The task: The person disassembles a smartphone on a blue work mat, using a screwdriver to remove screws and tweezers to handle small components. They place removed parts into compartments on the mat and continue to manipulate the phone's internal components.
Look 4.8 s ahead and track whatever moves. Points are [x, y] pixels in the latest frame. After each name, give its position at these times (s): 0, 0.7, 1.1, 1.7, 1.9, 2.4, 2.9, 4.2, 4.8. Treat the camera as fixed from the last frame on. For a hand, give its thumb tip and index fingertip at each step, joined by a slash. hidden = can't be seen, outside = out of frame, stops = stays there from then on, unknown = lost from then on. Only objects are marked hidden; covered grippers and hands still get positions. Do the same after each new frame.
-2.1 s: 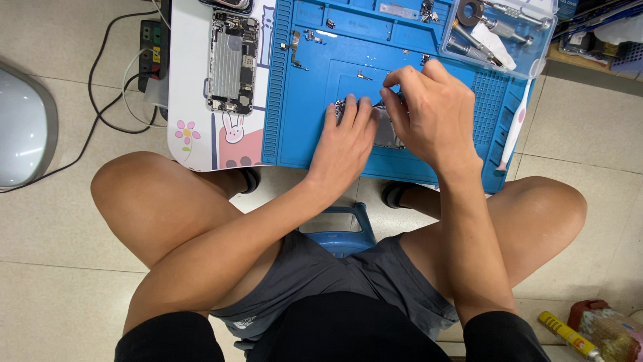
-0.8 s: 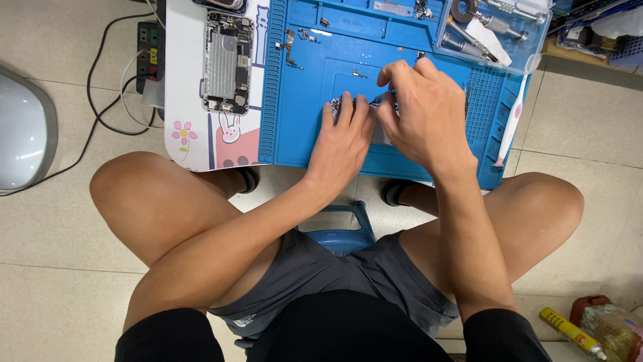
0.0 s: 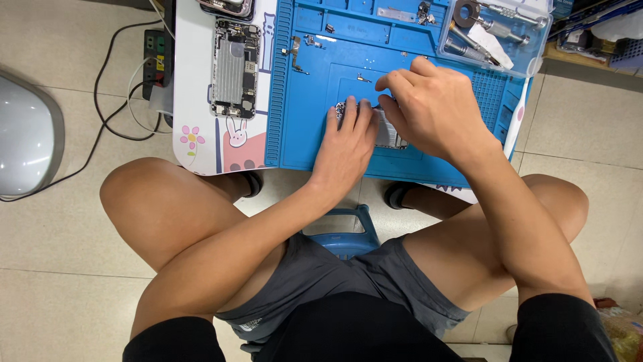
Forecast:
blue-handled precision screwdriver: hidden hidden [405, 102] [413, 102] [412, 103] [410, 104] [414, 102] [484, 53] [493, 44]
right hand: [384, 92]/[387, 90] [386, 89]/[390, 94] [396, 97]/[392, 87] [405, 97]/[402, 89] [402, 98]/[401, 91] [401, 99]/[399, 93] [404, 94]/[403, 93] [483, 50]/[487, 43] [497, 54]/[503, 50]

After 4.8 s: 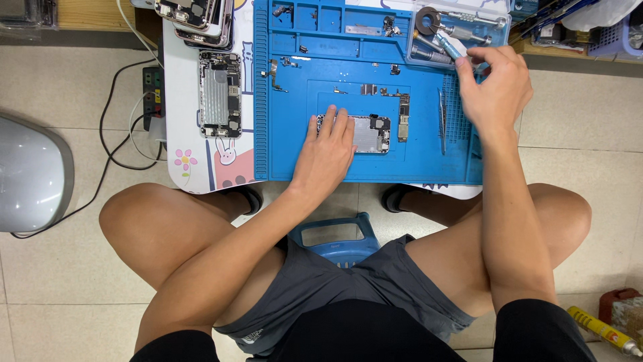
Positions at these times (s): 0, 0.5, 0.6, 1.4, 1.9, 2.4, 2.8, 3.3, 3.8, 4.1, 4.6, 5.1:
curved metal tweezers: [442, 121] [442, 121] [442, 121] [442, 121] [442, 121] [442, 121] [442, 121] [422, 122] [377, 104] [321, 104] [280, 57] [262, 46]
left hand: [354, 146]/[350, 117] [355, 151]/[352, 120] [352, 157]/[353, 118] [328, 155]/[330, 115] [328, 157]/[333, 114] [331, 154]/[330, 116] [335, 154]/[331, 113] [334, 155]/[331, 116] [333, 153]/[327, 115] [333, 145]/[327, 115] [341, 129]/[327, 110] [342, 122]/[326, 107]
right hand: [461, 57]/[467, 54] [409, 127]/[411, 114] [388, 139]/[390, 121] [375, 151]/[374, 124] [381, 125]/[378, 122] [381, 117]/[376, 119] [439, 95]/[448, 99] [441, 112]/[449, 109] [426, 103]/[427, 99] [393, 99]/[391, 90] [335, 56]/[334, 50] [326, 48]/[325, 42]

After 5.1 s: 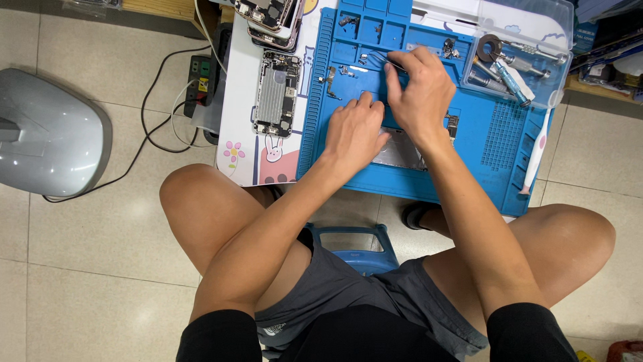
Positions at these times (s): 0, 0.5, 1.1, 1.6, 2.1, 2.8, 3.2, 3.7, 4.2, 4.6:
curved metal tweezers: [395, 65] [383, 59] [374, 65] [369, 65] [416, 89] [545, 116] [544, 112] [480, 143] [446, 160] [439, 160]
tiny metal bracket: [364, 57] [364, 57] [364, 57] [363, 57] [397, 77] [418, 130] [415, 131] [399, 151] [385, 161] [385, 162]
left hand: [388, 135]/[375, 117] [388, 136]/[376, 117] [390, 135]/[377, 115] [390, 135]/[377, 115] [386, 115]/[384, 92] [413, 125]/[415, 129] [411, 129]/[415, 129] [369, 163]/[380, 137] [368, 162]/[379, 158] [368, 161]/[380, 162]
right hand: [389, 62]/[389, 56] [388, 62]/[387, 56] [389, 65]/[386, 59] [388, 66]/[384, 58] [428, 86]/[420, 82] [448, 135]/[441, 134] [449, 135]/[442, 137] [431, 151]/[426, 153] [416, 163]/[412, 165] [413, 163]/[409, 166]

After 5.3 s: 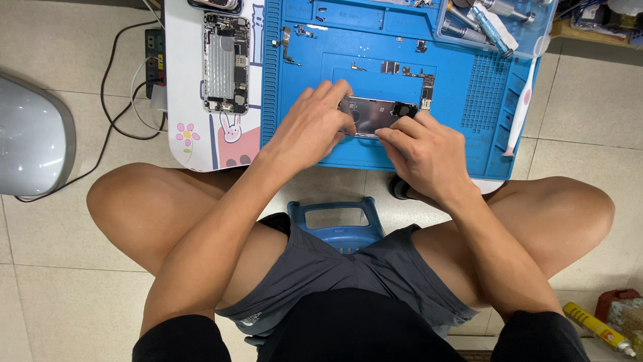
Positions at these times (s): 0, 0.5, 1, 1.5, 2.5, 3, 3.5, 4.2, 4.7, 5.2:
curved metal tweezers: [373, 136] [373, 136] [369, 135] [377, 124] [370, 131] [370, 131] [370, 131] [402, 107] [441, 96] [478, 94]
tiny metal bracket: [358, 136] [358, 135] [356, 135] [356, 134] [355, 132] [354, 133] [355, 132] [387, 101] [390, 90] [391, 94]
left hand: [338, 134]/[348, 136] [337, 135]/[347, 137] [337, 134]/[346, 137] [338, 134]/[346, 137] [337, 130]/[348, 116] [338, 132]/[351, 115] [340, 132]/[351, 115] [383, 108]/[387, 98] [388, 94]/[396, 86] [395, 98]/[402, 89]
right hand: [387, 135]/[384, 138] [387, 134]/[383, 135] [383, 133]/[380, 136] [390, 125]/[385, 126] [382, 133]/[378, 132] [383, 132]/[379, 133] [382, 133]/[380, 132] [411, 108]/[406, 104] [444, 97]/[442, 89] [481, 98]/[488, 100]

